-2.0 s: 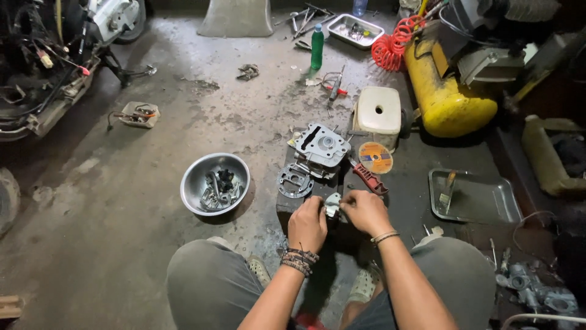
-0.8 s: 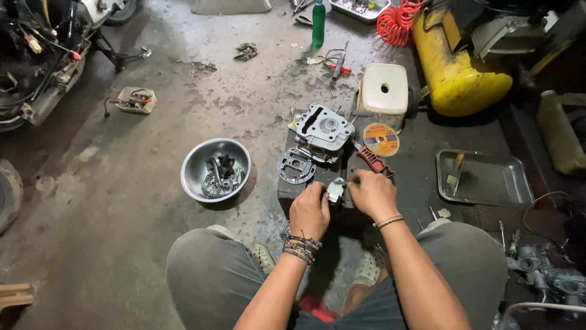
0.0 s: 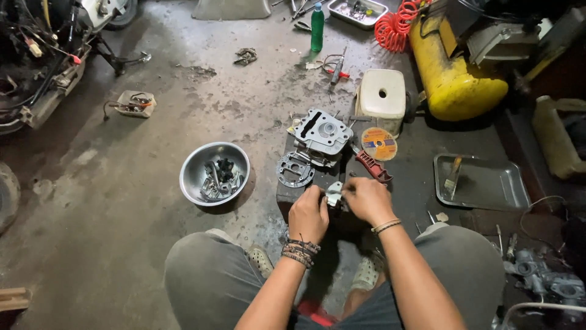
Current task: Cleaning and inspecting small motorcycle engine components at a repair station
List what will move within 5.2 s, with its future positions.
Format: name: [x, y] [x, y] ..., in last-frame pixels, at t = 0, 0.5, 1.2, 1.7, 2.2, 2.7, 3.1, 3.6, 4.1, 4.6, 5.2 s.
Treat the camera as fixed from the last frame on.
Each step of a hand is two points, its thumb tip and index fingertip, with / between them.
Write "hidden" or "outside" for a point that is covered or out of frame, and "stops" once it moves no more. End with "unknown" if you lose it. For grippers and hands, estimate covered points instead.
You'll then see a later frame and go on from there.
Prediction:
right hand: [345, 192]/[344, 191] [341, 196]/[338, 194] [342, 193]/[343, 191] [348, 190]/[348, 187] [352, 186]/[351, 184] [344, 194]/[344, 193] [353, 184]/[354, 184] [345, 193]/[348, 193] [342, 196]/[342, 199] [344, 197]/[351, 199] [348, 199]/[357, 201]

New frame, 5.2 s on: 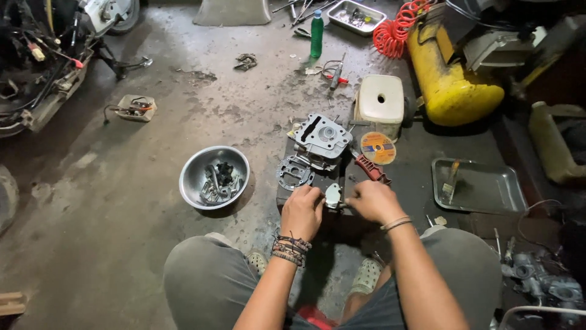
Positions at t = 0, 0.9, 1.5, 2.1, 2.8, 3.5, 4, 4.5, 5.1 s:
thin dark scraper blade: [343, 204] [347, 187] [346, 186] stops
left hand: [322, 201]/[320, 200] [323, 202]/[320, 201] [323, 201]/[321, 200] [337, 207]/[330, 194] [342, 209]/[330, 194] [342, 203]/[327, 197] stops
right hand: [347, 202]/[356, 203] [354, 183]/[361, 183] [354, 187]/[358, 187] [346, 189]/[348, 189] [348, 185]/[352, 187] [345, 203]/[346, 200] [344, 199]/[344, 196] [343, 198]/[343, 196] [349, 193]/[348, 191]

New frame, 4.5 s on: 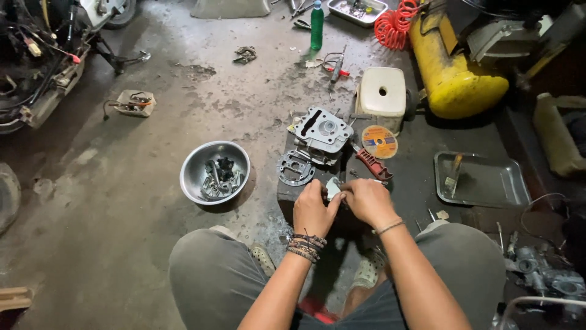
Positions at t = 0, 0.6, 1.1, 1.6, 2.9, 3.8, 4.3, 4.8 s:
left hand: [342, 196]/[324, 194] [342, 195]/[324, 193] [343, 194]/[324, 192] [336, 199]/[331, 194] stops

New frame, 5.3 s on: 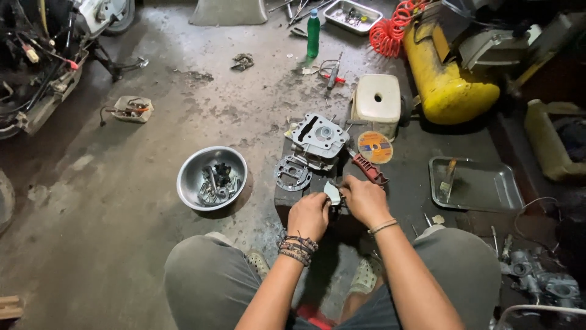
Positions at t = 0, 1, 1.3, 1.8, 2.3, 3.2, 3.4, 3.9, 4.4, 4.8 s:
thin dark scraper blade: [338, 186] [338, 187] [339, 188] [339, 189] [347, 194] [345, 186] [345, 189] [335, 195] [337, 194] [344, 204]
right hand: [345, 191]/[345, 187] [343, 189]/[344, 186] [347, 192]/[349, 188] [346, 191]/[348, 189] [357, 193]/[358, 192] [355, 185]/[353, 182] [353, 189]/[353, 187] [341, 195]/[342, 195] [340, 193]/[341, 194] [352, 199]/[356, 199]

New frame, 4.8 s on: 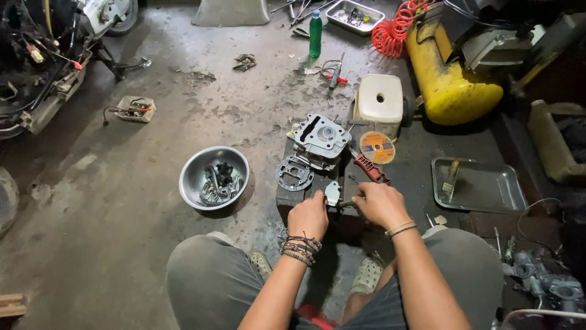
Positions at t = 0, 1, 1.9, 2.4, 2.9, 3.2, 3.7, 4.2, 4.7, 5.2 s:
thin dark scraper blade: [346, 204] [349, 182] [345, 186] [340, 190] [338, 188] [336, 189] [342, 182] [341, 189] [339, 189] [342, 184]
right hand: [354, 199]/[358, 198] [358, 183]/[364, 182] [354, 187]/[358, 187] [344, 193]/[348, 192] [341, 190]/[347, 190] [341, 189]/[345, 191] [350, 184]/[354, 186] [345, 189]/[351, 192] [342, 192]/[348, 194] [350, 185]/[355, 185]

